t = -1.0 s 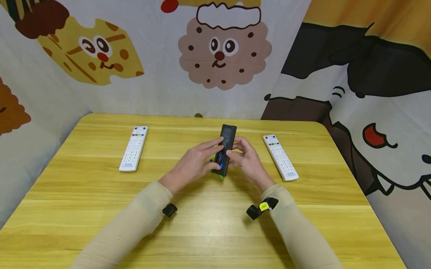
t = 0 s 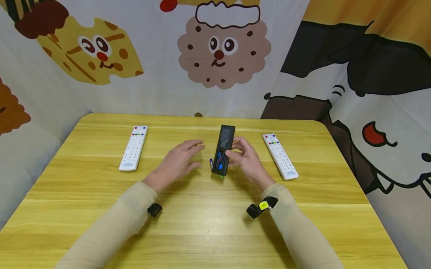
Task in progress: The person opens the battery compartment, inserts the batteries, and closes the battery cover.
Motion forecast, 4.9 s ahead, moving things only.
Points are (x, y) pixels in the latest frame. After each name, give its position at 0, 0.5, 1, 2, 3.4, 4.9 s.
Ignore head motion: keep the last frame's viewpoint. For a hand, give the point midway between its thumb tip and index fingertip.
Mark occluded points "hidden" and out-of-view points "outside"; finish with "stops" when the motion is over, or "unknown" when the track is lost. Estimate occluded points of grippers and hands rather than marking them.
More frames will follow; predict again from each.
black battery cover: hidden (187, 166) (185, 166) (186, 166) (200, 160) (215, 162)
left hand: (205, 156) (197, 159) (194, 163) (192, 168) (206, 160) (218, 163)

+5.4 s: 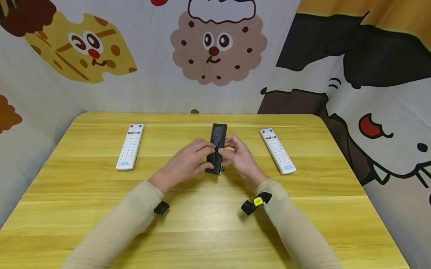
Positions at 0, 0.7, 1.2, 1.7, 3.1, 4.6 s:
black remote control: (217, 149) (217, 148) (218, 147) (218, 147) (220, 144) (230, 144)
left hand: (215, 160) (218, 165) (219, 166) (218, 165) (222, 162) (207, 154)
right hand: (221, 144) (222, 144) (222, 143) (222, 142) (225, 139) (232, 141)

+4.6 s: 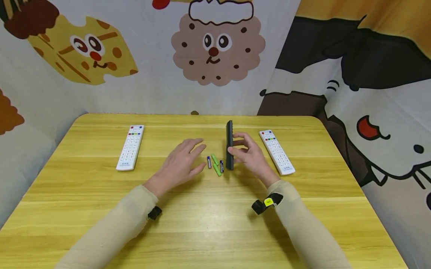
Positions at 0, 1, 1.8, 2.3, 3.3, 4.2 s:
black remote control: (230, 145) (244, 151) (250, 156) stops
left hand: (206, 155) (181, 155) (154, 153) (141, 152) (132, 149) (124, 141)
right hand: (231, 142) (244, 148) (248, 152) (250, 152) (251, 151) (254, 148)

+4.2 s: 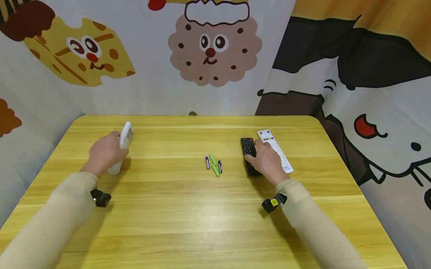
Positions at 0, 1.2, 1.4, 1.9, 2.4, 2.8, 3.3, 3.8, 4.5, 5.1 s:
white remote control: (121, 148) (152, 139) (159, 139) (172, 139) (182, 141) (190, 142) (195, 141) stops
white battery cover: hidden (149, 154) (155, 154) (170, 154) (181, 156) (190, 158) (196, 158) (199, 157) stops
left hand: (121, 142) (149, 137) (156, 138) (169, 137) (180, 138) (187, 138) (193, 139) (195, 139) (196, 140) (193, 137)
right hand: (252, 148) (244, 142) (240, 143) (227, 146) (217, 150) (205, 152) (199, 153) (199, 153) (200, 154) (201, 150)

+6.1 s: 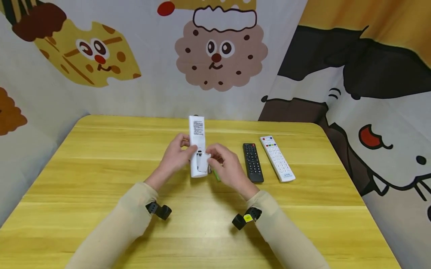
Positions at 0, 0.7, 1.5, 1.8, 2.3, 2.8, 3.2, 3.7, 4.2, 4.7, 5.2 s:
white battery cover: (204, 162) (221, 162) (226, 167) (228, 168) (230, 171) (231, 174) (231, 176) stops
right hand: (207, 156) (224, 157) (230, 162) (231, 164) (232, 167) (232, 167) (233, 169) (231, 170) (224, 170) (221, 174) (222, 174)

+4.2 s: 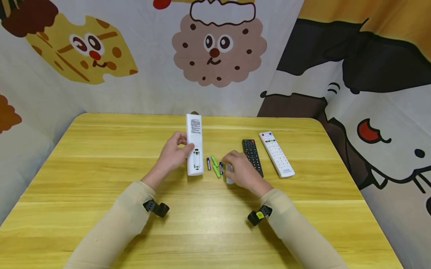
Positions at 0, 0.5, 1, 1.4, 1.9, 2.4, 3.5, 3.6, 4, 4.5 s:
white remote control: (195, 145) (194, 145) (194, 145) (196, 144) (197, 146) (199, 146) (202, 147) stops
purple battery: (222, 168) (221, 169) (223, 168) (223, 165) (220, 163) (217, 162) (209, 162) stops
left hand: (192, 141) (192, 141) (192, 141) (193, 141) (195, 143) (197, 143) (201, 144) stops
right hand: (224, 167) (221, 171) (221, 171) (223, 167) (220, 164) (217, 163) (209, 161) stops

